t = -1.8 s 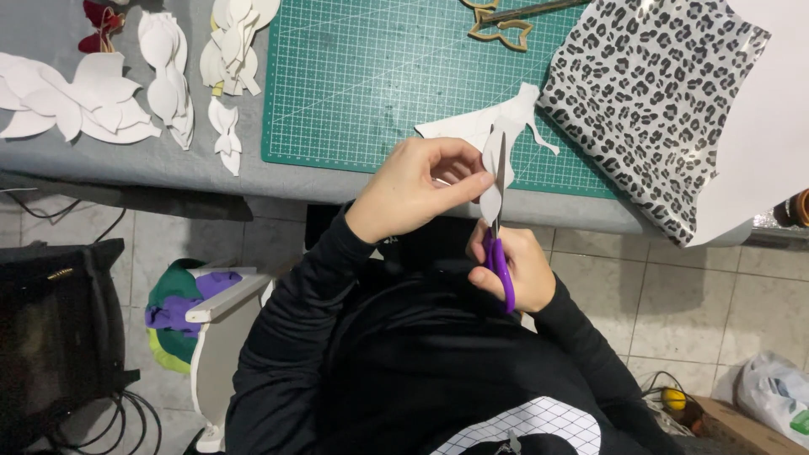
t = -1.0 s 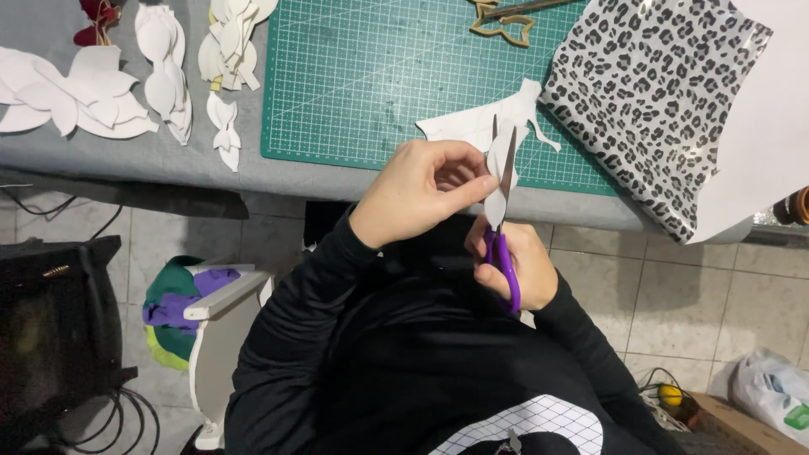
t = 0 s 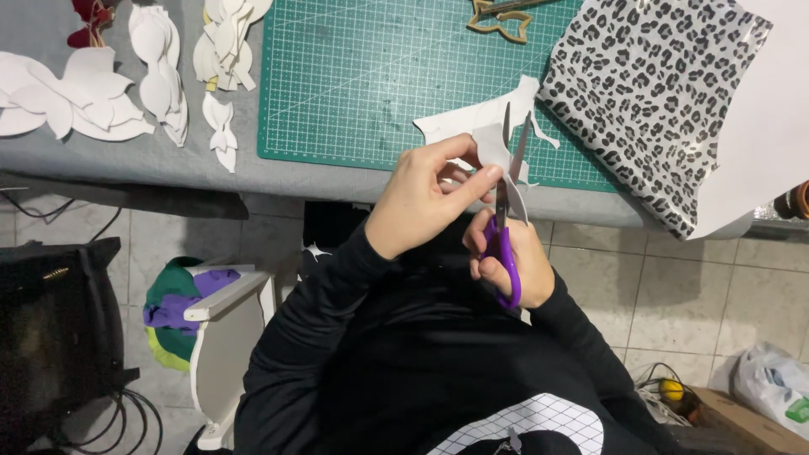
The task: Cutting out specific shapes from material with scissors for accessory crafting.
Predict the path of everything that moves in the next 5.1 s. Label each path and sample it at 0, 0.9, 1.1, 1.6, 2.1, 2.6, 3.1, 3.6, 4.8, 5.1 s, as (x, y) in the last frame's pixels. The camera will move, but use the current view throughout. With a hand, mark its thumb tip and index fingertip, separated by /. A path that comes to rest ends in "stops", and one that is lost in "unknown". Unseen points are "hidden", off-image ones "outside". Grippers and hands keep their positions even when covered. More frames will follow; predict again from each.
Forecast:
purple-handled scissors: (501, 222) (503, 231) (504, 226) (507, 232) (509, 222) (514, 220) (515, 224) (518, 220) (512, 219) (518, 216)
white two-lobed bow cutout: (499, 167) (499, 169) (501, 171) (497, 178) (498, 182) (500, 177) (498, 185) (498, 189) (497, 184) (471, 200)
right hand: (485, 267)/(482, 253) (486, 270)/(491, 263) (492, 270)/(485, 255) (491, 272)/(495, 260) (499, 270)/(491, 251) (499, 271)/(501, 255) (501, 277)/(513, 256) (504, 272)/(515, 253) (498, 267)/(499, 251) (506, 273)/(515, 243)

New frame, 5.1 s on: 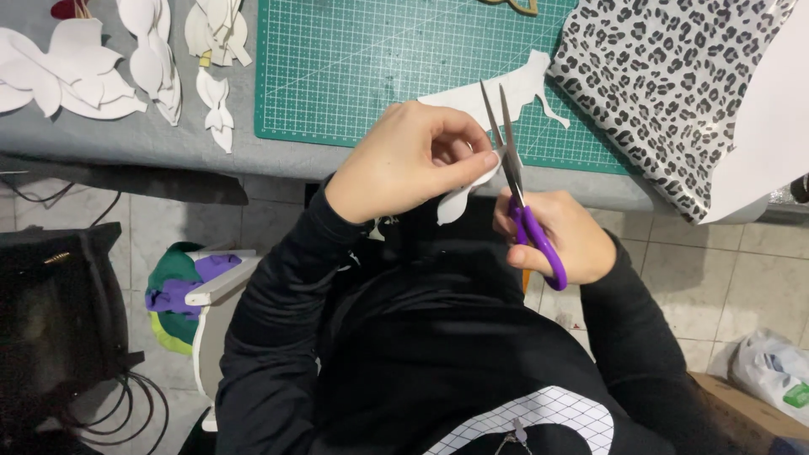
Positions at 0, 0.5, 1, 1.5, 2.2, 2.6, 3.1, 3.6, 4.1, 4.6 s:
purple-handled scissors: (520, 202) (509, 229) (529, 217) (542, 205) (571, 167) (556, 95) hidden hidden hidden hidden
white two-lobed bow cutout: (470, 186) (442, 215) (349, 177) (194, 70) (212, 90) (298, 187) (312, 213) (293, 218) (276, 210) (289, 193)
left hand: (489, 163)/(481, 164) (465, 199)/(464, 187) (337, 164)/(344, 155) (185, 62)/(180, 57) (206, 88)/(190, 65) (287, 183)/(283, 157) (302, 209)/(302, 200) (283, 215)/(284, 207) (268, 207)/(266, 198) (285, 191)/(276, 187)
right hand: (507, 262)/(515, 230) (507, 293)/(524, 257) (510, 272)/(522, 254) (526, 256)/(527, 240) (526, 213)/(547, 184) (596, 131)/(576, 78) (265, 75)/(252, 51) (274, 84)/(260, 62) (283, 87)/(266, 67) (281, 89)/(263, 72)

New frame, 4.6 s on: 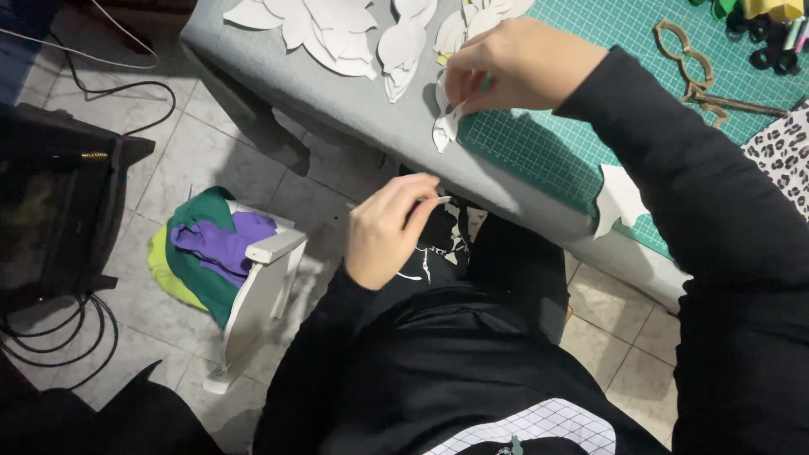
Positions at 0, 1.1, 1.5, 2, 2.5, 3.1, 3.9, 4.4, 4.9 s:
purple-handled scissors: hidden hidden hidden hidden hidden hidden (711, 238) (689, 243) (719, 281)
irregular white material sheet: (618, 198) (618, 198) (618, 198) (618, 198) (618, 198) (618, 198) (618, 198) (618, 198) (682, 208)
white two-lobed bow cutout: (440, 201) hidden hidden hidden hidden (438, 114) (470, 109) stops
left hand: (432, 197)/(425, 190) (425, 166)/(420, 159) (416, 164)/(419, 150) (416, 163)/(419, 149) (426, 145)/(418, 138) (457, 128)/(432, 99) (466, 148)/(455, 131) (630, 234)/(642, 185) (619, 222)/(623, 181)
right hand: (465, 112)/(459, 91) (458, 125)/(467, 91) (463, 125)/(473, 96) (466, 103)/(462, 90) (441, 93)/(452, 62) (450, 81)/(463, 63) (760, 229)/(779, 226) (699, 288)/(722, 252) (682, 287)/(711, 270)

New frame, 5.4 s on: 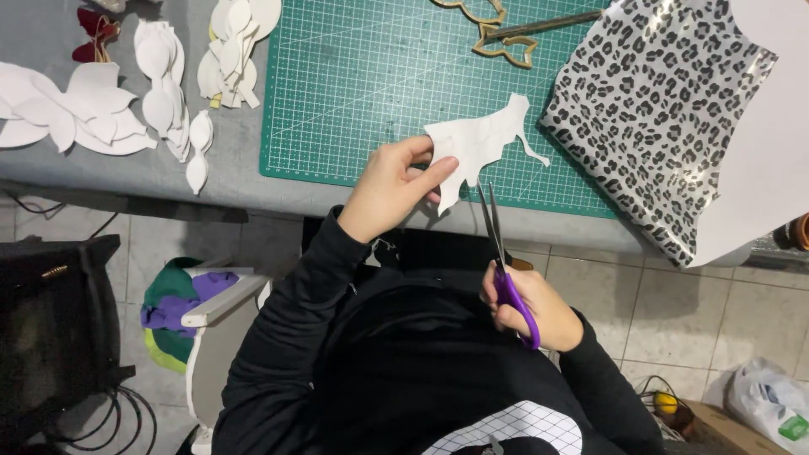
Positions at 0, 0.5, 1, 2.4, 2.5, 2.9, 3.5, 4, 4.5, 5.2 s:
purple-handled scissors: (502, 272) (499, 271) (488, 273) (461, 264) (462, 266) (464, 261) (472, 263) (471, 257) (473, 258) (467, 262)
irregular white material sheet: (477, 139) (477, 149) (475, 147) (480, 173) (480, 174) (487, 182) (490, 189) (497, 200) (497, 199) (493, 192)
left hand: (452, 167)/(453, 158) (446, 184)/(434, 174) (444, 189)/(433, 179) (449, 217)/(440, 219) (450, 217)/(441, 218) stops
right hand: (501, 317)/(497, 302) (504, 320)/(493, 302) (494, 319)/(489, 307) (450, 298)/(449, 287) (451, 298)/(453, 289) (457, 300)/(451, 283) (466, 303)/(470, 287) (467, 296)/(468, 281) (461, 298)/(474, 283) (454, 300)/(459, 286)

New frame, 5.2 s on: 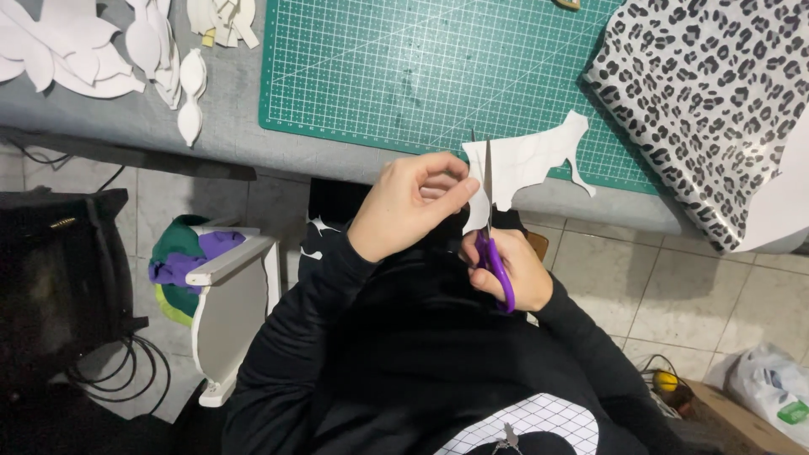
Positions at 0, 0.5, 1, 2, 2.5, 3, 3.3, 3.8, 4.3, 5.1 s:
purple-handled scissors: (488, 236) (484, 237) (483, 236) (491, 238) (490, 241) (498, 241) (498, 241) (496, 237) (501, 233) (527, 182)
irregular white material sheet: (523, 157) (522, 155) (520, 153) (513, 137) (518, 147) (517, 163) (517, 174) (525, 165) (529, 146) (540, 159)
left hand: (474, 185)/(468, 185) (475, 190)/(472, 189) (476, 182)/(468, 177) (474, 189)/(470, 189) (476, 188)/(475, 184) (473, 191)/(474, 188) (473, 194)/(475, 188) (483, 193)/(482, 178) (464, 139)/(465, 134) (489, 125)/(486, 130)
right hand: (473, 280)/(478, 263) (471, 276)/(471, 260) (465, 275)/(474, 261) (481, 277)/(477, 265) (485, 280)/(471, 260) (491, 283)/(495, 270) (486, 285)/(502, 275) (478, 278)/(495, 267) (503, 288)/(492, 273) (523, 241)/(530, 219)

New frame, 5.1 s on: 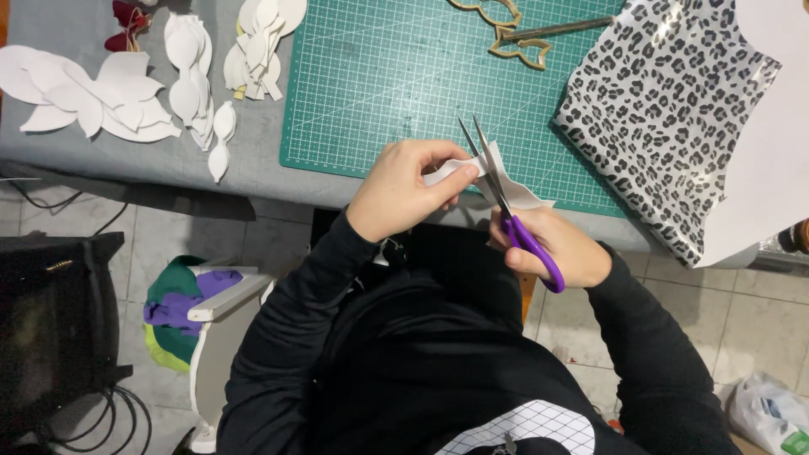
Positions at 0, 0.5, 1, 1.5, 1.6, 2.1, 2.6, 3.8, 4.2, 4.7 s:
purple-handled scissors: (508, 215) (522, 182) (537, 174) (534, 189) (535, 188) (510, 239) (490, 271) (496, 268) (495, 268) (461, 252)
irregular white material sheet: (517, 193) (485, 162) stops
white wavy bow cutout: hidden (450, 145) (461, 191) (445, 199) (444, 200) (434, 195) (443, 206) (444, 214) (444, 214) (424, 217)
left hand: (477, 169)/(474, 174) (478, 146)/(476, 154) (476, 193)/(472, 198) (470, 209)/(463, 190) (470, 208)/(466, 191) (459, 198)/(456, 186) (467, 214)/(466, 205) (470, 221)/(470, 211) (470, 221)/(472, 212) (447, 212)/(449, 208)
right hand: (508, 260)/(512, 247) (498, 219)/(522, 223) (492, 199)/(497, 194) (483, 206)/(491, 207) (484, 204)/(492, 205) (484, 288)/(494, 260) (477, 324)/(486, 292) (474, 318)/(493, 289) (473, 318)/(495, 291) (441, 296)/(450, 275)

